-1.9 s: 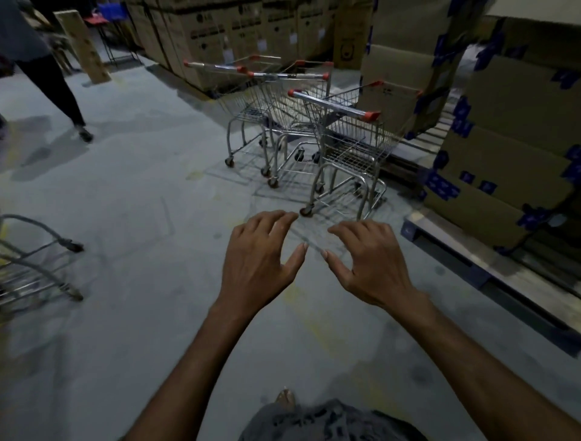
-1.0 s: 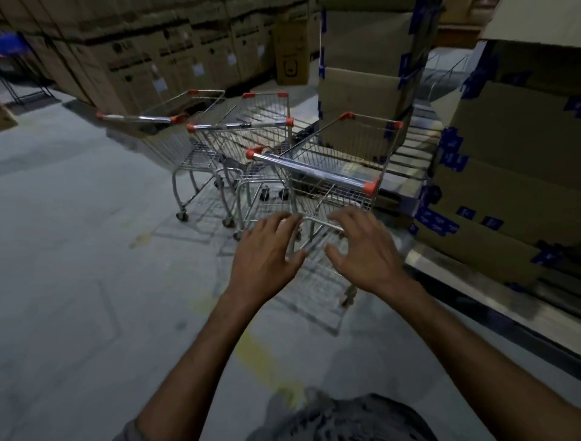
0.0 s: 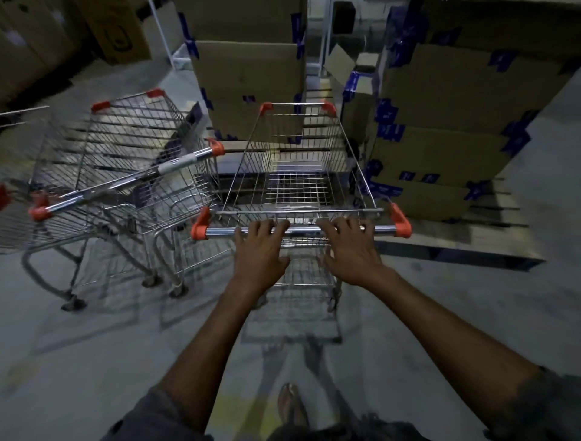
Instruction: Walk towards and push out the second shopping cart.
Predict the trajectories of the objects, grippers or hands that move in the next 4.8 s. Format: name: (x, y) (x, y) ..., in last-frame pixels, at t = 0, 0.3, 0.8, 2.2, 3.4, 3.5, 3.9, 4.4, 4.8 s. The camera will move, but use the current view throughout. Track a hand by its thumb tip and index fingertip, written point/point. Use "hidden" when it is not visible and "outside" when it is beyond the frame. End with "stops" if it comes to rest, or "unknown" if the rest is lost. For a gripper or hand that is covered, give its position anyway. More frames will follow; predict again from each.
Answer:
wire shopping cart with red corners: (298, 191) (301, 196) (315, 219) (456, 338) outside outside outside outside outside
left hand: (288, 257)/(284, 223) (298, 254)/(291, 236) (339, 312)/(327, 300) outside outside outside outside unknown
right hand: (325, 257)/(321, 222) (327, 253)/(331, 234) (373, 308)/(384, 301) outside outside outside unknown

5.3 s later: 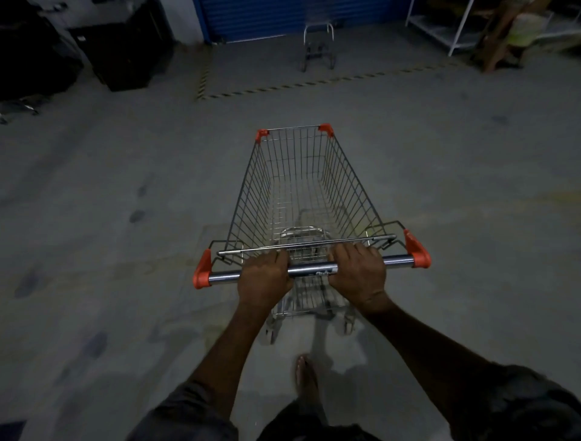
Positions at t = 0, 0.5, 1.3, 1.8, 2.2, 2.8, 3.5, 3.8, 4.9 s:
wire shopping cart with red corners: (301, 209) (313, 133) (334, 74) (331, 51) (329, 35) (335, 16) (322, 1) outside outside
left hand: (285, 274)/(280, 267) (311, 177)/(301, 171) (334, 106)/(327, 89) (330, 77)/(323, 76) (330, 57)/(324, 59) (334, 33)/(325, 36) (323, 25)/(319, 21) (317, 19)/(312, 15) outside/(298, 1)
right hand: (340, 253)/(341, 256) (341, 179)/(344, 172) (351, 104)/(350, 103) (344, 71)/(347, 74) (347, 51)/(349, 53) (342, 35)/(344, 33) (338, 20)/(339, 15) (331, 13)/(331, 11) outside

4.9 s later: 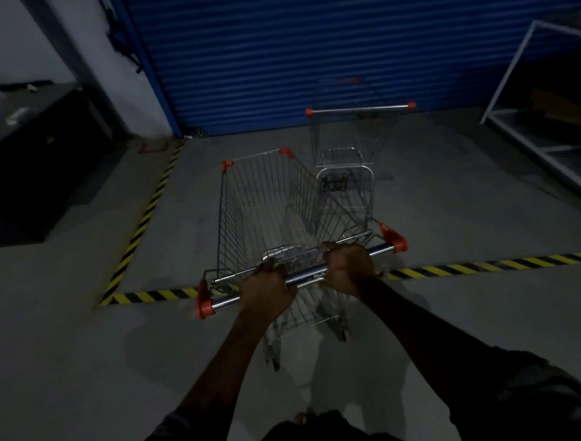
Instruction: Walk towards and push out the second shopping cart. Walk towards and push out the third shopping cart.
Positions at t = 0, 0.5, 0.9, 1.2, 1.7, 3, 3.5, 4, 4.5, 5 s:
wire shopping cart with red corners: (277, 227) (266, 191) (258, 169) (255, 156) (247, 140) (253, 142) stops
left hand: (292, 290)/(281, 283) (275, 204)/(265, 200) (274, 162)/(260, 168) (266, 139)/(255, 148) (244, 120)/(238, 126) (249, 113)/(245, 107) (260, 124)/(255, 118) (262, 137)/(256, 129) (306, 172)/(307, 159) (358, 240)/(372, 217)
right hand: (331, 283)/(333, 269) (301, 192)/(302, 188) (292, 162)/(291, 160) (284, 141)/(283, 140) (265, 124)/(265, 123) (267, 117)/(272, 120) (276, 127)/(284, 131) (272, 141)/(285, 145) (326, 174)/(339, 177) (400, 266)/(421, 268)

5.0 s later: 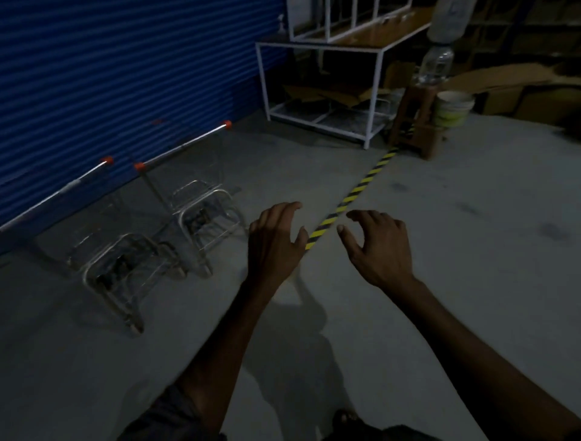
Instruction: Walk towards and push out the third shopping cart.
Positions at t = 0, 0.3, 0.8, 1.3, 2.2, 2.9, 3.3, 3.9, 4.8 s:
left hand: (301, 232)/(297, 209) (369, 264)/(372, 241) outside unknown
right hand: (342, 227)/(350, 220) (417, 278)/(432, 264) outside unknown

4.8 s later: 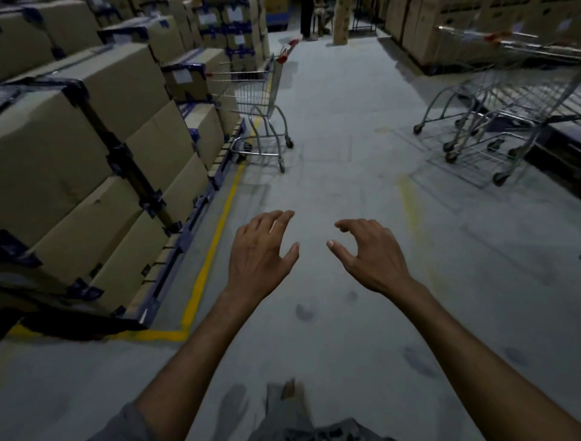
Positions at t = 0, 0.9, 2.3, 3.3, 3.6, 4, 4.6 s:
wire shopping cart with one red front corner: (254, 100) (254, 100) (254, 100) (251, 104) (244, 106) (249, 108) (266, 112)
left hand: (294, 243)/(286, 212) (305, 108)/(300, 100) (304, 41)/(300, 37) (293, 51)/(288, 50) (290, 55)/(287, 56) (301, 55)/(293, 55) (329, 52)/(317, 51)
right hand: (332, 240)/(338, 225) (316, 100)/(321, 96) (310, 39)/(310, 36) (296, 50)/(289, 44) (296, 55)/(290, 51) (303, 53)/(300, 52) (327, 51)/(323, 53)

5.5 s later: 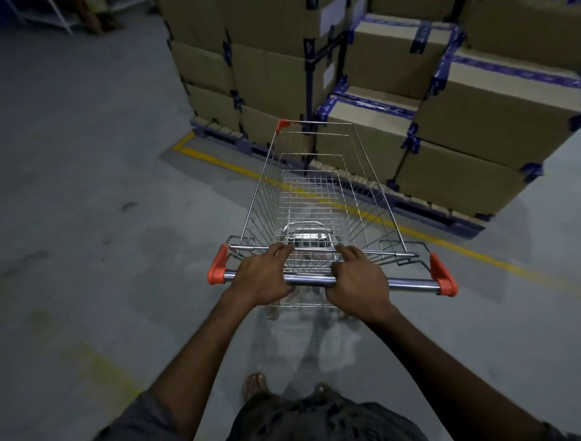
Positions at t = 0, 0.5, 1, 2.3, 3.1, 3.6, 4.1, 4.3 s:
wire shopping cart with one red front corner: (313, 207) (271, 208) (189, 209) (8, 173) outside outside outside outside
left hand: (294, 285)/(291, 242) (273, 285)/(259, 244) (175, 285)/(168, 256) (49, 216)/(30, 216) outside outside outside outside
right hand: (332, 287)/(336, 278) (306, 281)/(309, 270) (220, 256)/(219, 248) (55, 209)/(86, 191) outside outside outside outside

